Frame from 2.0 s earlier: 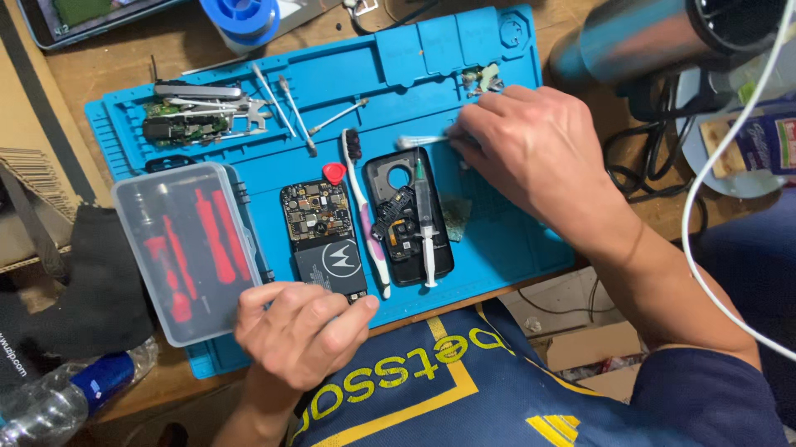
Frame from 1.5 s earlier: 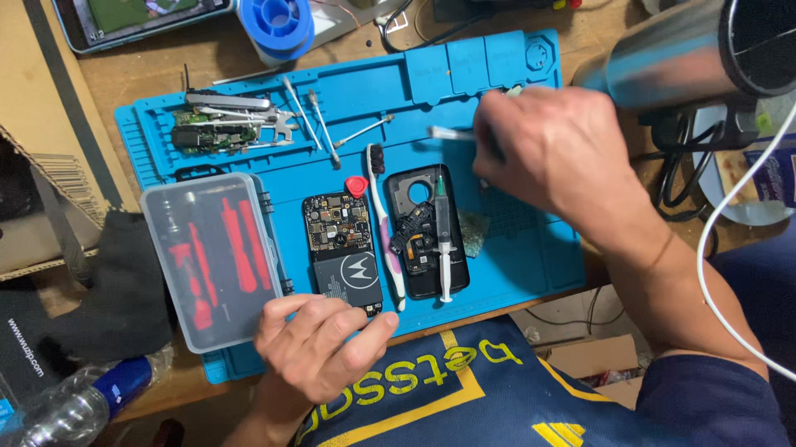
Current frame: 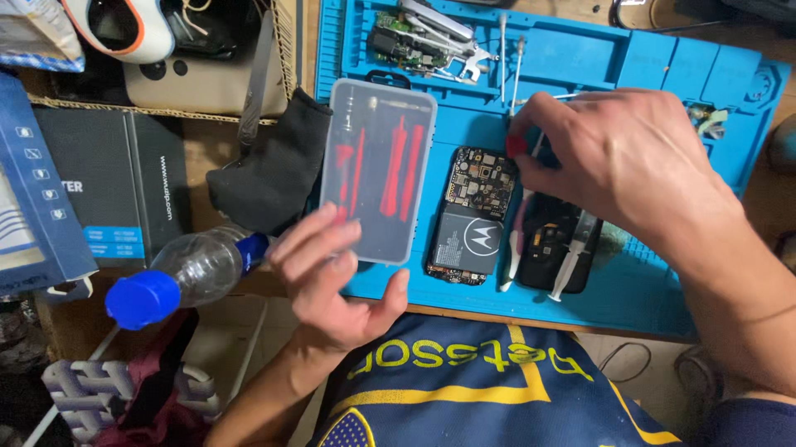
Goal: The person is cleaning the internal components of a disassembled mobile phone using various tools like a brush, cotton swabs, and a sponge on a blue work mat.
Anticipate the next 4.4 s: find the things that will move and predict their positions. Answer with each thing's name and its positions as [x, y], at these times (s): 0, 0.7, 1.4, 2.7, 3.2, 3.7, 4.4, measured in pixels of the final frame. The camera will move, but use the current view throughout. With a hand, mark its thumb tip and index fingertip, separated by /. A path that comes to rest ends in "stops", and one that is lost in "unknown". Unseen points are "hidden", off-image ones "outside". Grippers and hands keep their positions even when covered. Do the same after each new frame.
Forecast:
red triangular pry pick: [515, 145] [531, 174] hidden hidden hidden [386, 235] [386, 235]
left hand: [401, 275]/[356, 262] [421, 246]/[352, 228] [424, 271]/[302, 231] [345, 315]/[294, 224] [329, 315]/[283, 226] [366, 312]/[339, 238] [359, 335]/[366, 328]
right hand: [522, 160]/[538, 134] [531, 199]/[518, 172] [399, 207]/[464, 186] [510, 230]/[501, 231] [408, 267]/[408, 257] [446, 296]/[444, 289] [369, 284]/[363, 262]

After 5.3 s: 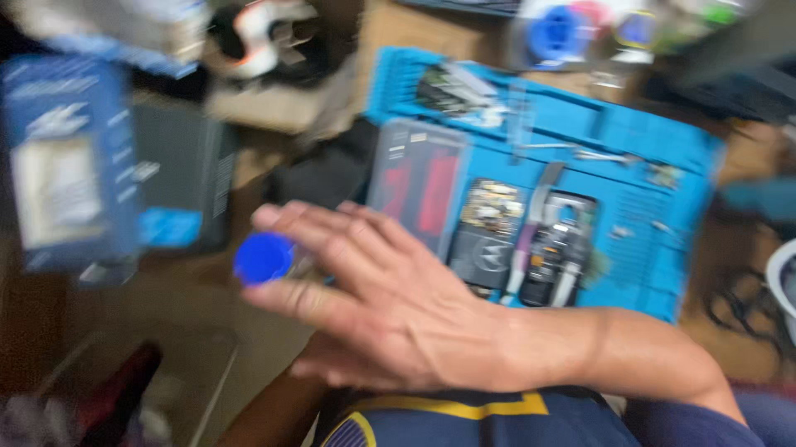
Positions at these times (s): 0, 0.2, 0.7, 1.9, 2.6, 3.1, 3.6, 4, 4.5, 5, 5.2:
plastic water bottle with blue cap: [289, 258] [402, 302] [730, 256] [662, 88] outside outside outside outside [777, 112] [767, 120] [767, 120]
left hand: [329, 380]/[313, 360] [351, 336]/[335, 307] [569, 351]/[555, 333] [566, 335]/[558, 321] [586, 337]/[573, 322] [585, 332]/[573, 319] [585, 331]/[570, 319] [583, 333]/[570, 318] [579, 327]/[569, 314] [592, 331]/[574, 313] [593, 332]/[573, 314]
right hand: [290, 366]/[252, 286] [448, 420]/[430, 372] [749, 286]/[779, 280] [654, 112]/[696, 84] outside outside [792, 230]/outside outside [733, 139]/outside [643, 340]/[647, 327] [630, 331]/[623, 312]

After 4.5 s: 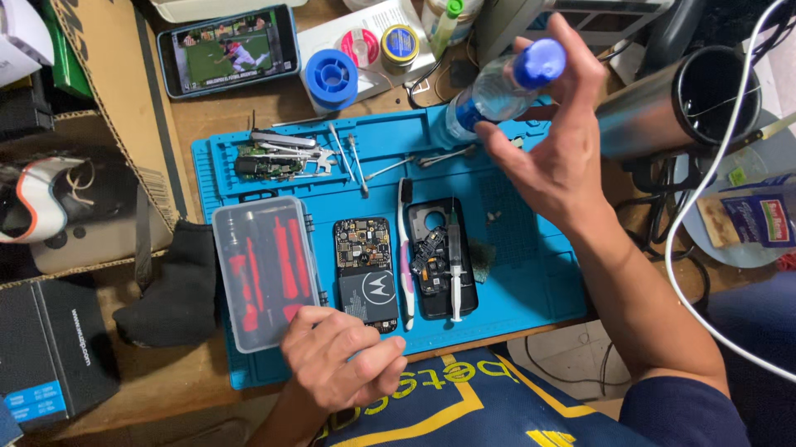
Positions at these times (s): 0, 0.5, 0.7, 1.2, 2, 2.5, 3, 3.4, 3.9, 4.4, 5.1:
plastic water bottle with blue cap: [495, 92] [491, 120] stops
small green scouring sponge: [481, 261] [481, 261] [481, 261] [481, 261] [481, 261] [481, 261] [481, 252] [483, 265] [507, 260] [509, 252] [502, 281]
left hand: [401, 359]/[400, 343] [418, 354]/[412, 337] [425, 352]/[416, 336] [421, 334]/[421, 303] [396, 313]/[394, 268] [374, 321]/[363, 237] [388, 327]/[384, 208] [380, 318]/[383, 209] [380, 322]/[376, 208] [424, 328]/[433, 220] [444, 299]/[446, 189]
right hand: [480, 124]/[559, 32] [513, 320]/[511, 306] [497, 317]/[487, 301] [465, 322]/[469, 305] [459, 314]/[468, 307] [461, 315]/[465, 306] [474, 279]/[488, 239] [488, 282]/[500, 258] [514, 274]/[520, 256] [520, 274]/[535, 245] [527, 290]/[522, 287]

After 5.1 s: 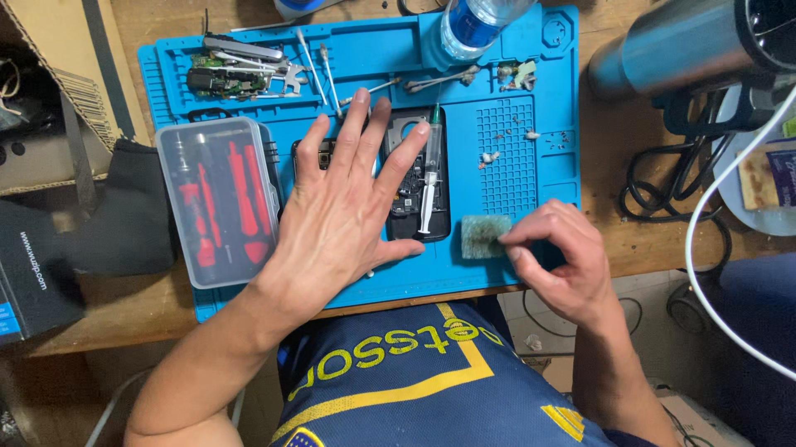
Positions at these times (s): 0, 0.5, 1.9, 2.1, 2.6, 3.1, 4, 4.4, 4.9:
small green scouring sponge: [485, 236] [452, 257] [423, 262] [422, 264] [419, 262] [421, 262] [424, 263] stops
black Motorola battery: [332, 222] [332, 222] [332, 222] [320, 212] [320, 210] [325, 216] [313, 222] [332, 218] [319, 230]
left hand: [419, 251]/[424, 122] [426, 248]/[426, 117] [367, 256]/[369, 238] [369, 218]/[372, 246] [379, 218]/[381, 239] [367, 247]/[367, 269] [380, 242]/[380, 258] [390, 268]/[381, 275] outside
right hand: [511, 248]/[506, 244] [462, 285]/[460, 260] [431, 293]/[438, 266] [430, 292]/[426, 261] [431, 274]/[424, 258] [442, 271]/[433, 257] [445, 263]/[439, 256] stops

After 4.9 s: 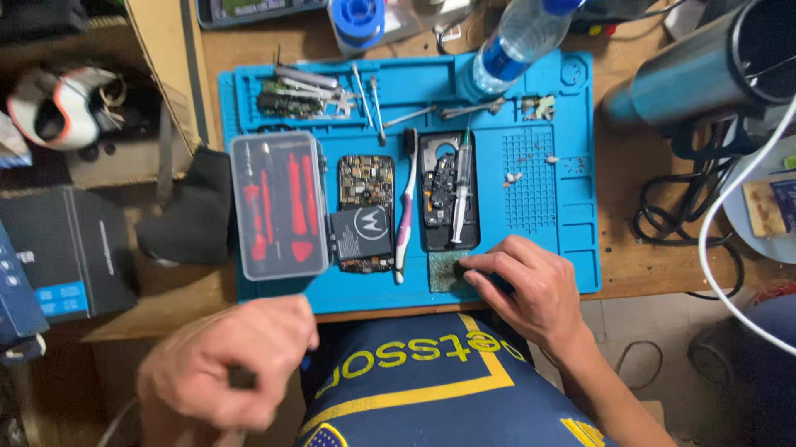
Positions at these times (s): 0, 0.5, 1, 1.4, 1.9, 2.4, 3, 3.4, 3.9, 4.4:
left hand: [267, 417]/[255, 411] [350, 321]/[344, 313] [347, 354]/[321, 344] [343, 349]/[341, 328] [335, 84]/outside [287, 74]/outside [463, 384]/[501, 372] [440, 406]/[494, 369] [423, 404]/[485, 372] [452, 412]/[500, 379]
right hand: [468, 270]/[465, 262] [469, 267]/[493, 277] [463, 270]/[495, 285] [464, 269]/[494, 286] [461, 274]/[489, 287] [460, 270]/[488, 283] [461, 266]/[490, 282] stops

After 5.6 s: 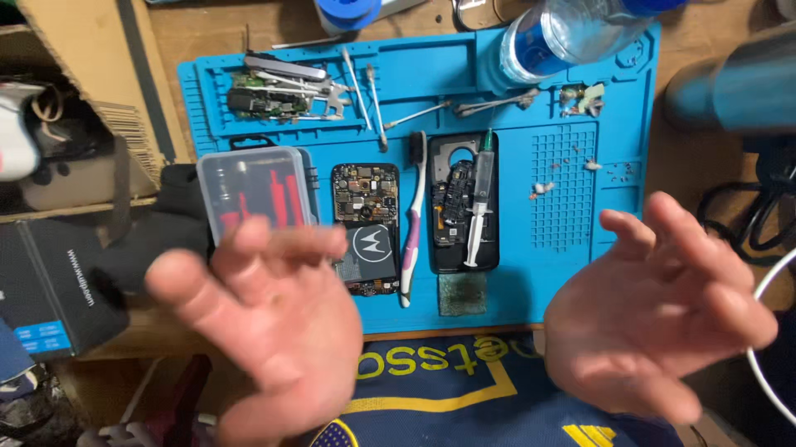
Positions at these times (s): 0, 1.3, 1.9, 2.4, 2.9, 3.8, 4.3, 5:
opened phone with exposed circuit board: [367, 227] [367, 227] [367, 227] [367, 228] [374, 230] [400, 274] [429, 283] [393, 281]
black Motorola battery: [366, 252] [366, 252] [366, 252] [366, 252] [366, 252] [397, 310] [422, 325] [394, 326]
white and purple toothbrush: [413, 220] [413, 220] [413, 220] [411, 227] [424, 234] [406, 217] stops
left hand: [245, 400]/[169, 268] [391, 341]/[384, 354] [350, 324]/[339, 320] [371, 291]/[360, 224] [362, 311]/[384, 194] [390, 374]/[427, 261] outside/[315, 240] [323, 287]/[392, 218]
right hand: [692, 421]/[712, 295] [406, 431]/[435, 443] [507, 317]/[500, 313] [404, 306]/[392, 291] [414, 324]/[438, 310] [423, 344]/[406, 290] [459, 350]/[426, 284] [405, 398]/[395, 322]

